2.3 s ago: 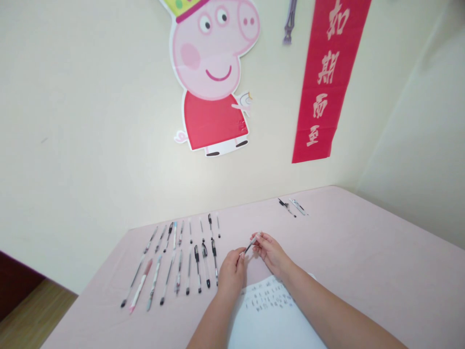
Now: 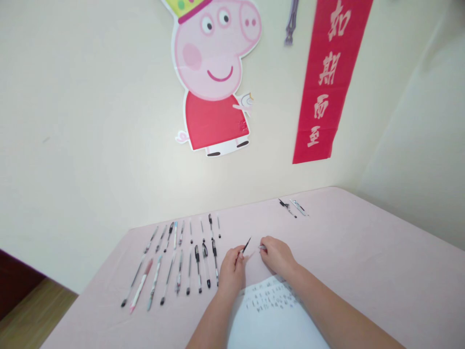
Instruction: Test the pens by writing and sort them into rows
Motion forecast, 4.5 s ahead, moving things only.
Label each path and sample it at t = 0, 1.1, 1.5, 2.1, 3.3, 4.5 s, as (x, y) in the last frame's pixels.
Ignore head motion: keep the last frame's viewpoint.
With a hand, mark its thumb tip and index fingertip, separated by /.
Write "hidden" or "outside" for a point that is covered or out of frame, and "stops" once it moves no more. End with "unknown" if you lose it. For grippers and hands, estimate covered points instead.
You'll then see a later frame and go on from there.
black pen refill: (246, 244) (247, 244) (248, 245) (263, 232) (250, 243) (250, 243)
left hand: (240, 254)/(245, 248) (241, 255)/(246, 248) (243, 256)/(246, 248) (245, 258)/(246, 255) (244, 261)/(247, 251) (235, 250)/(229, 242)
right hand: (265, 248)/(263, 250) (264, 240)/(258, 237) (249, 246)/(248, 251) (262, 230)/(262, 237) (251, 247)/(250, 253) (246, 256)/(243, 254)

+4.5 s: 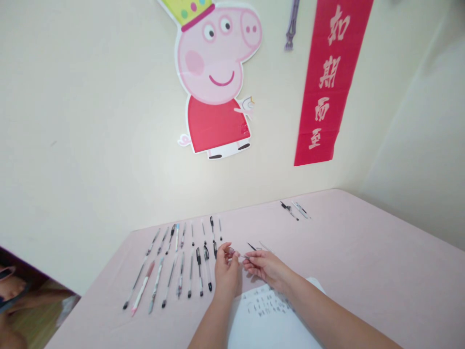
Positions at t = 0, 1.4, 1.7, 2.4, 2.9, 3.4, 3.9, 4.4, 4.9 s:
clear pen barrel: (239, 257) (244, 262) (244, 262) (244, 262) (244, 261) (247, 261) (242, 261) (240, 261) (251, 254)
left hand: (237, 253)/(231, 245) (248, 254)/(244, 256) (247, 255)/(243, 255) (247, 256)/(242, 252) (243, 267)/(243, 250) (243, 269)/(250, 255) (237, 268)/(241, 252) (234, 262)/(234, 247) (235, 261)/(235, 247)
right hand: (247, 259)/(245, 257) (250, 258)/(242, 260) (252, 256)/(243, 256) (248, 262)/(240, 262) (249, 265)/(238, 257) (251, 263)/(246, 262) (250, 270)/(244, 265) (246, 269)/(238, 267) (252, 255)/(248, 257)

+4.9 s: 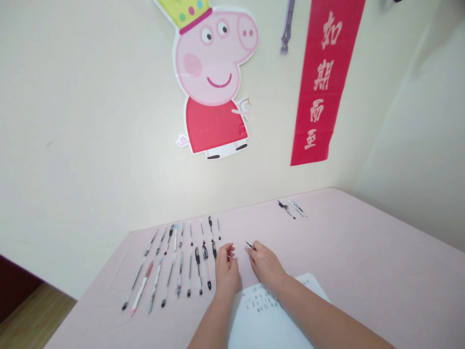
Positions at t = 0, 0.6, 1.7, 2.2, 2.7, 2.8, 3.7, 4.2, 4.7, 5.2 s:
clear pen barrel: (249, 252) (253, 248) hidden hidden hidden hidden (267, 209) stops
black pen refill: (249, 245) hidden hidden hidden hidden hidden (272, 209) stops
left hand: (234, 260)/(233, 246) (235, 258)/(234, 246) (241, 263)/(246, 255) (242, 265)/(248, 257) (241, 265)/(248, 257) (241, 265)/(248, 257) (243, 267)/(250, 265) (244, 268)/(252, 260) (248, 271)/(256, 262) (240, 265)/(246, 258)
right hand: (250, 254)/(246, 256) (259, 260)/(247, 249) (264, 214)/(265, 208) (265, 213)/(266, 207) (264, 214)/(263, 209) (261, 216)/(260, 210) (241, 241)/(239, 237) (224, 240)/(226, 235) (215, 236)/(221, 234) (225, 232)/(225, 237)

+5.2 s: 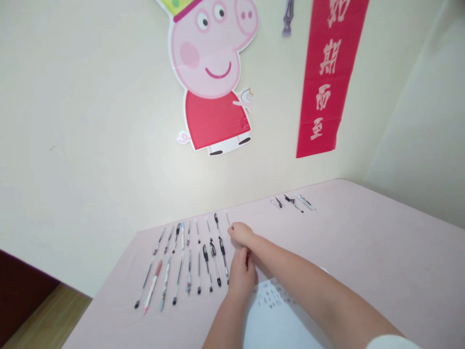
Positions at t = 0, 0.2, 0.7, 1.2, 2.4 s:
clear pen with black end: (228, 219) (238, 216) (240, 257) (240, 274) (252, 283)
left hand: (249, 262)/(254, 254) (245, 254)/(245, 249) (229, 245)/(235, 243) (236, 245)/(238, 249) (260, 254)/(258, 261)
right hand: (232, 229)/(232, 234) (241, 230)/(241, 239) (254, 276)/(255, 284) (251, 277)/(254, 286) (259, 251)/(254, 257)

